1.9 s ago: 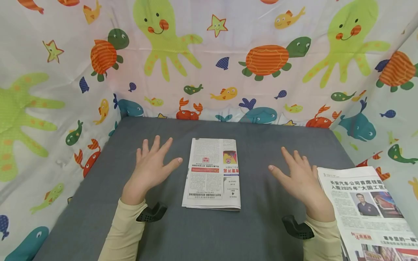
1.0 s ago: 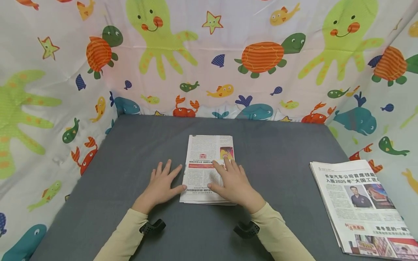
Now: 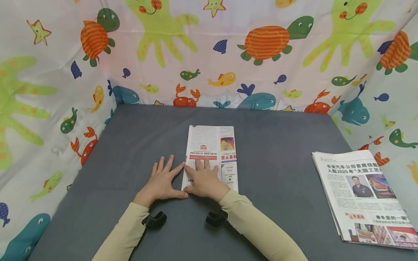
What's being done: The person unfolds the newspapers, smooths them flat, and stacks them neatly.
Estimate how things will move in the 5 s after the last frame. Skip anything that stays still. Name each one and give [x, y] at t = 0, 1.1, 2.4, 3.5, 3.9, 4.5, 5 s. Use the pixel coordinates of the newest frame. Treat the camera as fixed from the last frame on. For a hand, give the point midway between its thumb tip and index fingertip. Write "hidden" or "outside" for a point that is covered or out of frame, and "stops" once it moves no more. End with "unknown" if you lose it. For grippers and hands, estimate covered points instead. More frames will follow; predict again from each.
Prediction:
newspaper sheet with red and orange page: [211, 158] [215, 157] [239, 161] [240, 160] [240, 160] [237, 158] [228, 158]
right hand: [186, 176] [223, 141] [286, 168] [253, 168] [251, 168] [250, 164] [240, 148]

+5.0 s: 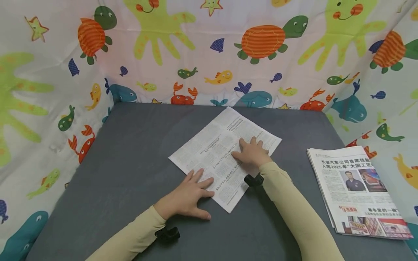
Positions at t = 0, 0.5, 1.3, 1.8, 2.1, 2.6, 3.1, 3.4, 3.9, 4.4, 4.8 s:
left hand: [215, 203] [239, 199] [242, 198] [244, 200] [242, 199] [245, 193] [259, 175] unknown
right hand: [238, 145] [220, 141] [228, 139] [259, 156] [262, 161] stops

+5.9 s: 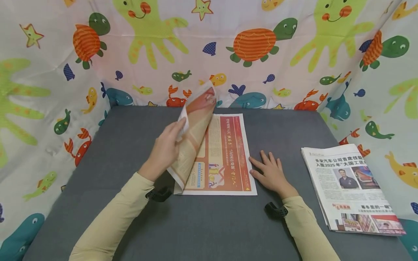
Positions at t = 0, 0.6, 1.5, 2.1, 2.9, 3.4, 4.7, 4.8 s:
newspaper sheet with red and orange page: [208, 149] [189, 151] [176, 152] [176, 152] [176, 152] [176, 158] [176, 182] [176, 182]
left hand: [183, 129] [132, 146] [147, 136] [196, 151] unknown

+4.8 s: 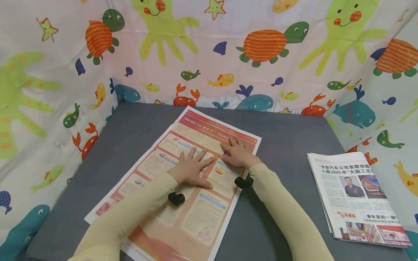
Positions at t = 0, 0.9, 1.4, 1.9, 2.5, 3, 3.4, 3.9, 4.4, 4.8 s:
newspaper sheet with red and orange page: [180, 181] [199, 171] [199, 169] stops

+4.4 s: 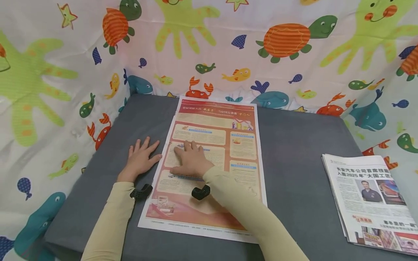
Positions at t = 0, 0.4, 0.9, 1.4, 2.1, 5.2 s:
right hand: [174, 157] [167, 162] [168, 162] [170, 159] [177, 155] unknown

